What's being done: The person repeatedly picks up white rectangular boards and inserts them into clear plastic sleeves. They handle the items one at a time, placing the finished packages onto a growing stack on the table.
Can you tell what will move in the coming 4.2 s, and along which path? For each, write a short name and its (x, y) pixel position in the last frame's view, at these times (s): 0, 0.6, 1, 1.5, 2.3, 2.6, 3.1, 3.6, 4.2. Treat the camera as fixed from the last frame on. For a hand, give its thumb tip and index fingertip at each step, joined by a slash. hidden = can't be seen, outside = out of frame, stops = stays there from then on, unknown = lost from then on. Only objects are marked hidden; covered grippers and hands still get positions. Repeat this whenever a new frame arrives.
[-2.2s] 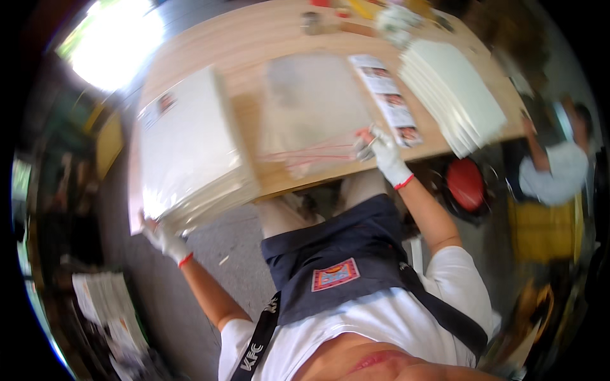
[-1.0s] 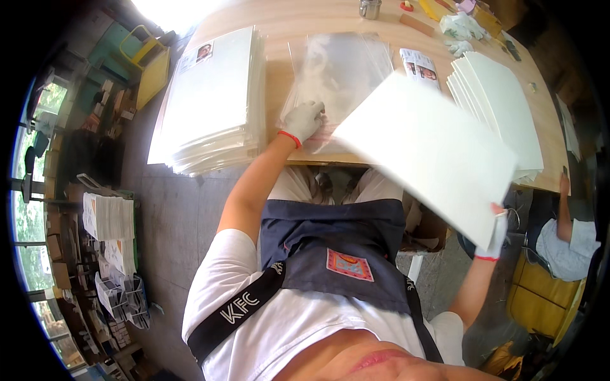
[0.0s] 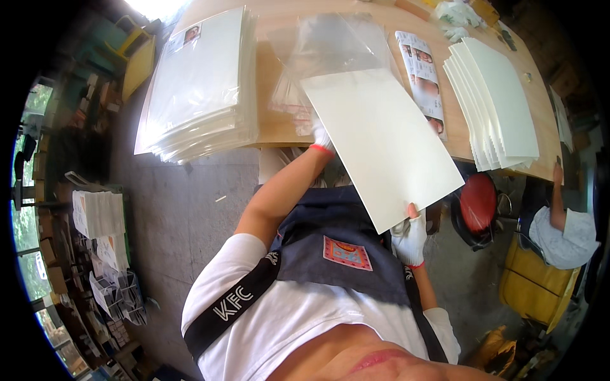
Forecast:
white rectangular board: (381, 145) (350, 101) (335, 94) (340, 96) (333, 105) (327, 116) (330, 106) stops
clear plastic sleeve: (343, 74) (348, 91) (337, 98) (341, 98) (333, 104) (327, 116) (330, 106) stops
white label backing strip: (423, 82) (423, 82) (423, 82) (423, 82) (423, 82) (423, 82) (442, 91) (449, 94) (443, 93)
portrait sticker label: (415, 50) (415, 50) (415, 50) (415, 50) (415, 50) (415, 50) (420, 50) (424, 61) (427, 61)
left hand: (332, 107)/(325, 98) (347, 164)/(350, 163) (314, 165)/(317, 166) (301, 165)/(306, 169) (291, 160)/(284, 163) (274, 161)/(274, 162) (348, 140)/(350, 137) (399, 132)/(400, 135) (406, 130)/(408, 132)
right hand: (415, 203)/(409, 190) (364, 156)/(356, 153) (334, 165)/(332, 163) (344, 165)/(345, 163) (380, 149)/(387, 151) (386, 150)/(389, 157) (420, 130)/(423, 124) (414, 142)/(416, 136) (418, 132)/(419, 133)

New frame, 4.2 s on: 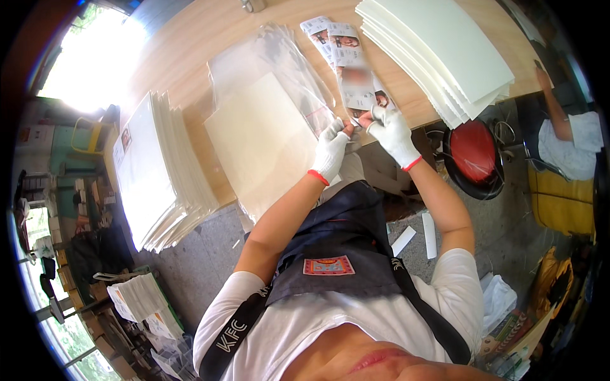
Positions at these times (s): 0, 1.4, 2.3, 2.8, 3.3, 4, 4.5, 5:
white rectangular board: (265, 141) (265, 141) (265, 141) (265, 141) (266, 149) (132, 179) (143, 182) (143, 182)
clear plastic sleeve: (265, 141) (265, 141) (265, 141) (265, 141) (266, 149) (132, 179) (143, 182) (143, 182)
white label backing strip: (355, 76) (344, 77) (339, 73) stops
portrait sticker label: (360, 107) (372, 60) (260, 97) (261, 101) (251, 104) (128, 121) (138, 124) (138, 124)
portrait sticker label: (353, 72) (336, 63) (336, 72) stops
portrait sticker label: (343, 37) (324, 34) (320, 37) stops
left hand: (350, 126)/(354, 126) (345, 135)/(346, 138) (258, 116)/(257, 105) (264, 116)/(251, 103) (258, 207)/(238, 200) (126, 240)/(120, 228) (173, 247)/(169, 243) (243, 213)/(245, 201)
right hand: (362, 123)/(365, 122) (374, 28)/(374, 28) (297, 94)/(285, 89) (254, 110)/(251, 99) (348, 140)/(366, 143) (196, 167)/(203, 172) (332, 131)/(329, 134) (490, 79)/(484, 84)

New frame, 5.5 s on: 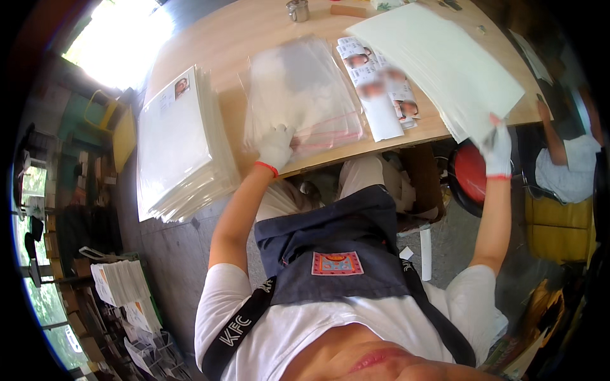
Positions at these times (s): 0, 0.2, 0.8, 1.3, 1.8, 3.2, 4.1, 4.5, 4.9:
white rectangular board: (443, 67) (384, 149) (382, 184) (365, 159) (344, 160) (311, 109) (313, 120) (311, 118) (306, 137)
clear plastic sleeve: (300, 95) (300, 95) (299, 97) (296, 94) (297, 101) (307, 111) (311, 124) (311, 121) (306, 137)
left hand: (289, 145)/(290, 135) (294, 147)/(296, 136) (292, 144)/(294, 134) (274, 139)/(281, 126) (300, 132)/(287, 130) (330, 183)/(333, 175) (292, 199)/(295, 202) (297, 190)/(297, 182) (270, 188)/(269, 191)
right hand: (494, 117)/(487, 109) (464, 173)/(447, 163) (453, 199)/(438, 190) (419, 202)/(410, 191) (391, 205)/(384, 198) (340, 155)/(332, 159) (443, 168)/(441, 170) (380, 163)/(372, 148) (378, 149)/(380, 156)

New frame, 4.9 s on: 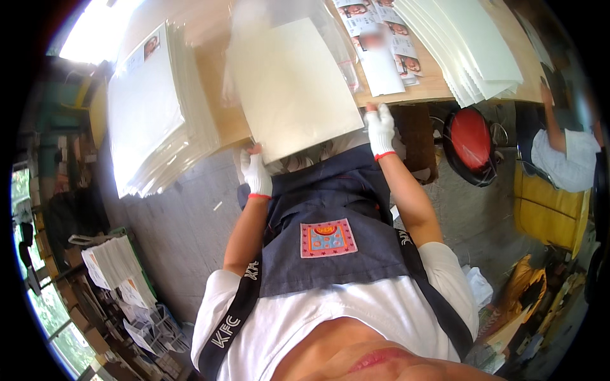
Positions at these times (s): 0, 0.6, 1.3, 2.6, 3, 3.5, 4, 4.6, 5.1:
white rectangular board: (294, 90) (291, 82) (291, 82) (291, 82) (291, 82) (291, 82) (291, 82) (295, 85) (289, 77)
clear plastic sleeve: (294, 90) (291, 82) (291, 82) (291, 82) (291, 82) (291, 82) (291, 82) (295, 85) (289, 77)
white label backing strip: (372, 44) (387, 64) (388, 98) (368, 38) (374, 35) stops
portrait sticker label: (368, 36) (383, 48) (386, 81) outside (286, 36) (291, 44) (297, 47) (288, 42) (287, 39)
portrait sticker label: (353, 9) (363, 20) (375, 47) (353, 1) stops
left hand: (253, 147)/(252, 150) (364, 86)/(373, 91) (379, 102)/(380, 101) (365, 61)/(359, 50) (307, 85)/(311, 81) (283, 50)/(281, 43) (287, 59)/(277, 46) (271, 91)/(257, 72) (264, 136)/(255, 135)
right hand: (373, 104)/(375, 112) (415, 113)/(414, 116) (392, 105)/(392, 97) outside (316, 34)/(311, 27) (322, 46)/(314, 39) (310, 33)/(304, 21) (356, 63)/(356, 66) (366, 128)/(363, 132)

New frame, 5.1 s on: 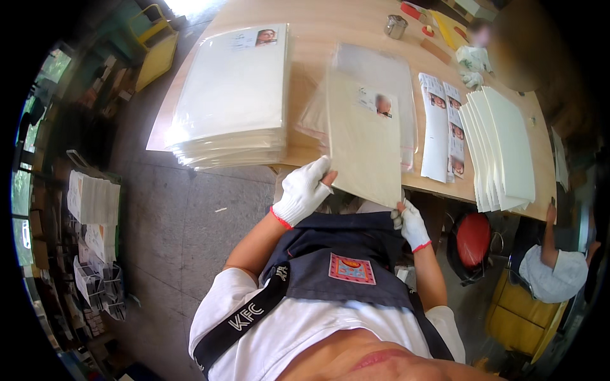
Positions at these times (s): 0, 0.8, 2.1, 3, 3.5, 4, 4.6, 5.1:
white rectangular board: (365, 135) (233, 84) stops
white rectangular board: (510, 141) (510, 141) (485, 147) (395, 181) (394, 180) (378, 165) (374, 128) (366, 130)
clear plastic sleeve: (365, 135) (233, 84) stops
clear plastic sleeve: (367, 81) (367, 81) (367, 81) (364, 96) (364, 101) (372, 124) (373, 130) (364, 133)
portrait sticker label: (376, 103) (253, 37) stops
left hand: (332, 175)/(325, 171) (170, 147)/(158, 136) (336, 134)/(339, 130) (317, 132)/(333, 120) (357, 141)/(354, 129) (365, 207)/(370, 198) (328, 189)/(330, 191) (319, 189)/(320, 194)
right hand: (400, 203)/(396, 205) (343, 137)/(334, 147) (511, 209)/(508, 199) (427, 236)/(425, 220) (420, 240)/(412, 228) (381, 223)/(377, 217) (348, 198)/(347, 193) (396, 192)/(395, 195)

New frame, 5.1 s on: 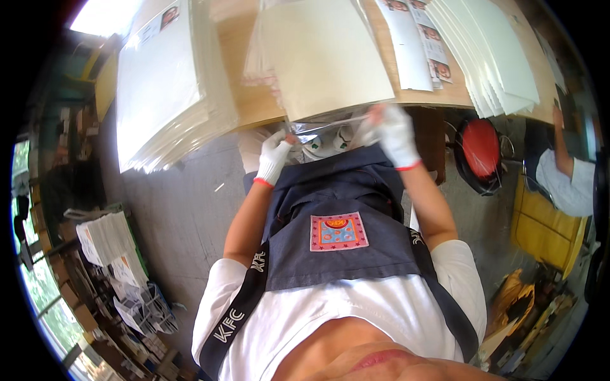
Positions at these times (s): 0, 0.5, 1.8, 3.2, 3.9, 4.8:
white rectangular board: (324, 57) (324, 58) (322, 71) stops
white label backing strip: (407, 40) (407, 40) (415, 80) (452, 148) (432, 146) hidden
portrait sticker label: (396, 5) (396, 5) (412, 30) (470, 101) (507, 140) (322, 25)
left hand: (292, 136)/(296, 140) (297, 130)/(298, 127) (385, 85)/(388, 87) (446, 133)/(448, 126) (414, 130)/(422, 126) (297, 44)/(291, 29)
right hand: (376, 114)/(376, 118) (409, 124)/(408, 111) (432, 133)/(428, 131) (465, 128)/(468, 126) (525, 144)/(524, 143) (357, 34)/(349, 23)

